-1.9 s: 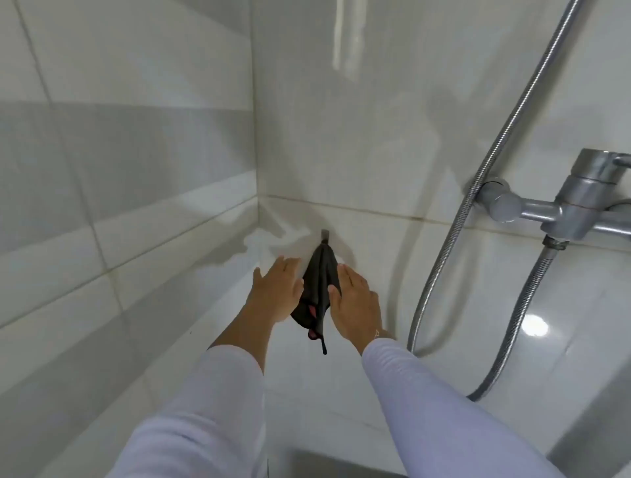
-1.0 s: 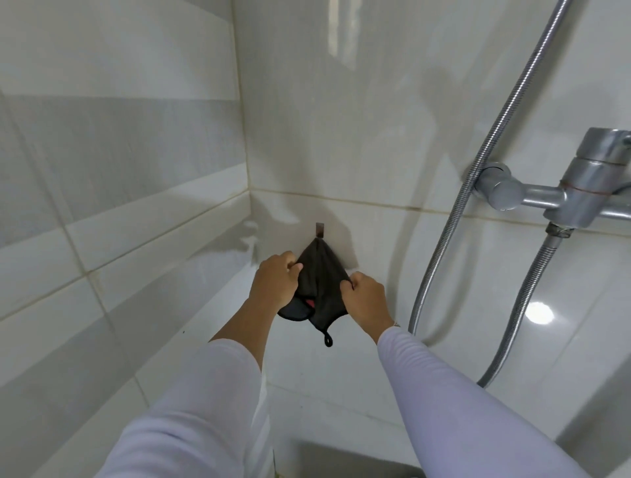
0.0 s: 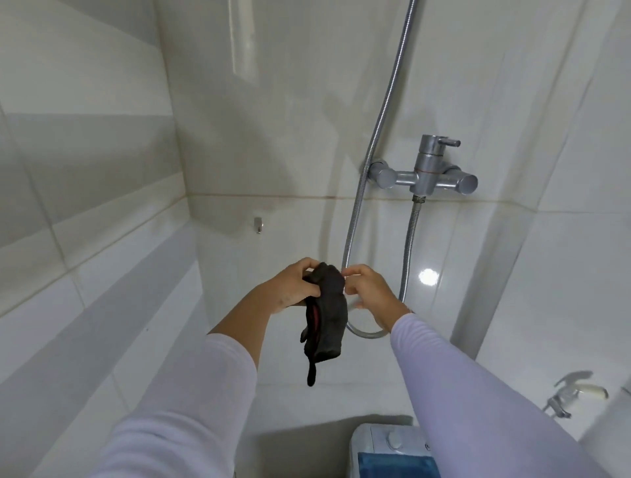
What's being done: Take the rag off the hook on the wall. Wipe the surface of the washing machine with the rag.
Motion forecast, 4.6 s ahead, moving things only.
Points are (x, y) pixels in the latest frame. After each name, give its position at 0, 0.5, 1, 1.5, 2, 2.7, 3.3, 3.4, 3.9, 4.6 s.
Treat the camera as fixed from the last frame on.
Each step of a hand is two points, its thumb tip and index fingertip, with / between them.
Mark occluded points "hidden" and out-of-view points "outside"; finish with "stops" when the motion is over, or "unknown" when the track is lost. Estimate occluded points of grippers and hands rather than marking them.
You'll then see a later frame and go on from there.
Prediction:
dark rag with hanging loop: (326, 311) (415, 352) (428, 408) (416, 433) (430, 445) (448, 451) (424, 441) (425, 441) (429, 454) (447, 459)
left hand: (319, 295)/(328, 273) (390, 332)/(402, 317) (418, 405)/(412, 384) (406, 425)/(399, 420) (420, 437)/(408, 423) outside/(388, 457) stops
right hand: (346, 286)/(338, 276) (426, 334)/(421, 333) (433, 400)/(427, 384) (422, 432)/(422, 427) (436, 440)/(432, 436) (454, 449)/(456, 442) (428, 442)/(415, 429) (429, 445)/(414, 425) (438, 463)/(420, 449) (449, 456)/(441, 447)

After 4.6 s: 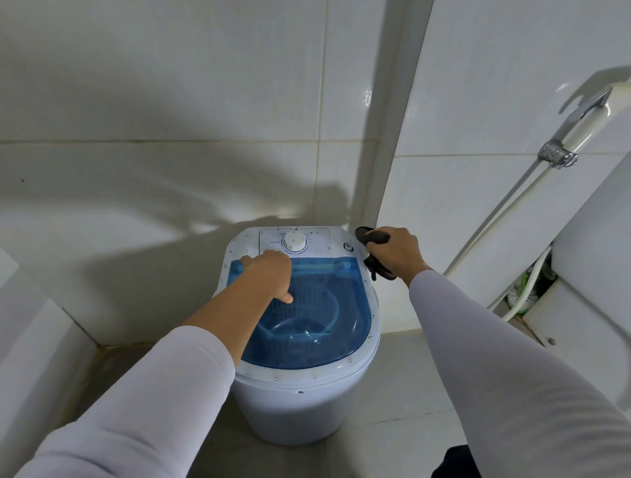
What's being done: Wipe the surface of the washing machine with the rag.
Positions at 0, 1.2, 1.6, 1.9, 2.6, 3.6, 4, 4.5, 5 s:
dark rag with hanging loop: (374, 251) (367, 274) (386, 303) (394, 287) (386, 334) (360, 381) (308, 393) (304, 369) (263, 365)
left hand: (292, 298)/(280, 264) (293, 299)/(280, 261) (291, 297)/(278, 269) (289, 305)/(280, 269) (286, 320)/(276, 283) (268, 331)/(261, 292) (270, 331)/(262, 294) (249, 313)/(227, 276) (248, 381)/(193, 323)
right hand: (375, 244)/(365, 238) (381, 273)/(356, 264) (399, 300)/(369, 293) (399, 280)/(381, 272) (392, 330)/(373, 320) (370, 375)/(357, 381) (307, 392)/(303, 385) (306, 351)/(274, 333) (282, 391)/(251, 374)

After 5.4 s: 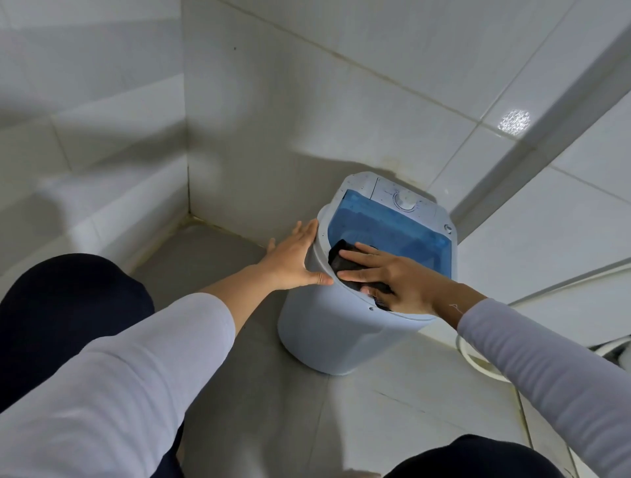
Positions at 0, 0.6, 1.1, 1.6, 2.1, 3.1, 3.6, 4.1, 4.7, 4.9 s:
dark rag with hanging loop: (353, 267) (330, 240) (346, 199) (333, 214) (341, 188) (346, 186) (359, 175) (365, 182) (405, 191) (400, 194)
left hand: (334, 280)/(316, 217) (334, 279)/(321, 220) (330, 247)/(305, 199) (334, 249)/(308, 199) (334, 248)/(313, 202) (334, 220)/(326, 178) (334, 221)/(333, 183) (333, 222)/(335, 187) (333, 222)/(340, 182) (332, 221)/(341, 182)
right hand: (361, 287)/(337, 271) (339, 252)/(316, 244) (357, 199)/(333, 199) (345, 224)/(322, 220) (355, 195)/(333, 194) (358, 196)/(338, 192) (367, 179)/(347, 175) (375, 173)/(364, 175) (402, 174)/(395, 165) (394, 179)/(388, 174)

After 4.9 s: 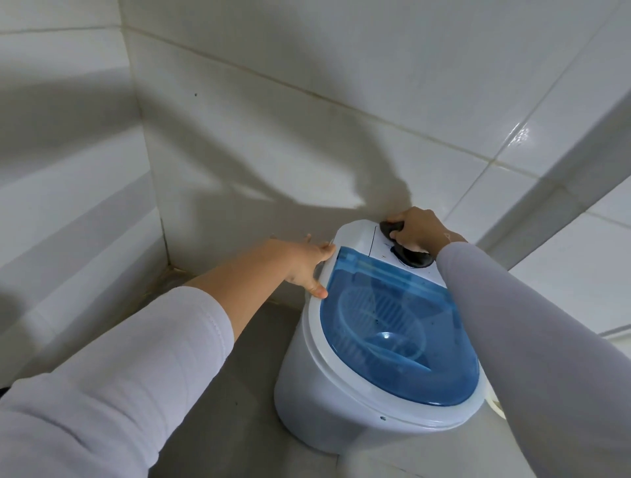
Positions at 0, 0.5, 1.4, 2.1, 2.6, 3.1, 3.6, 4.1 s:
dark rag with hanging loop: (404, 245) (394, 247) (440, 227) (429, 253) (439, 273) (439, 295) (434, 269) (426, 269)
left hand: (326, 295)/(333, 240) (325, 297)/(333, 240) (329, 282)/(352, 233) (325, 283)/(353, 235) stops
right hand: (395, 229)/(387, 221) (394, 243)/(374, 232) (443, 212)/(413, 208) (437, 248)/(409, 237) (443, 270)/(426, 252) (440, 286)/(417, 273) (431, 251)/(417, 232) (427, 263)/(406, 240)

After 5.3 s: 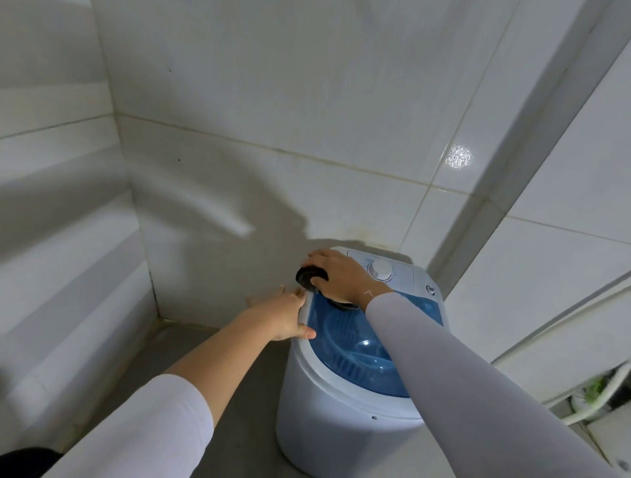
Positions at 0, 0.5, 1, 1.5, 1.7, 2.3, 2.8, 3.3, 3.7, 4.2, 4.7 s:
dark rag with hanging loop: (317, 280) (312, 280) (338, 282) (382, 293) (408, 300) (397, 284) (329, 295) (314, 300) (317, 302) (344, 309) (388, 323)
left hand: (314, 332)/(303, 286) (314, 331)/(303, 285) (314, 331)/(304, 286) (312, 330)/(305, 287) (312, 330)/(304, 287) (314, 330)/(299, 309) (313, 326)/(296, 313) (312, 328)/(292, 317) (311, 328)/(293, 314) stops
right hand: (313, 275)/(303, 264) (316, 282)/(303, 269) (345, 288)/(332, 273) (391, 298)/(376, 283) (420, 306)/(402, 292) (386, 285)/(373, 258) (320, 277)/(317, 275) (309, 302)/(299, 283) (326, 298)/(303, 291) (358, 310)/(335, 299) (401, 330)/(379, 315)

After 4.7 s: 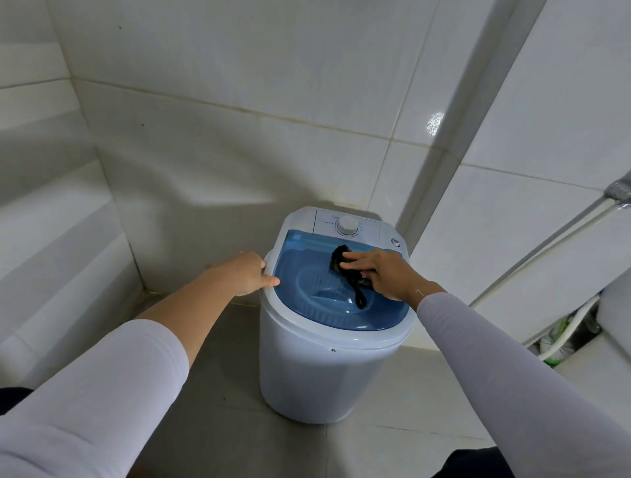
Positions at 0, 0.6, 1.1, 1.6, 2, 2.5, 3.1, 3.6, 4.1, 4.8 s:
dark rag with hanging loop: (351, 271) (413, 295) (335, 243) (274, 270) (297, 269) (352, 279) (417, 307) (323, 269) (291, 282) (389, 308)
left hand: (278, 277)/(262, 266) (279, 277)/(265, 261) (287, 295)/(264, 267) (284, 294)/(269, 274) (286, 294)/(262, 272) (286, 295)/(264, 273) (286, 294)/(265, 276) (294, 307)/(274, 280) stops
right hand: (363, 276)/(343, 264) (420, 289)/(400, 277) (338, 229)/(313, 225) (266, 272)/(263, 266) (299, 273)/(285, 266) (355, 284)/(340, 274) (418, 300)/(399, 291) (319, 264)/(302, 246) (290, 278)/(266, 277) (386, 304)/(364, 298)

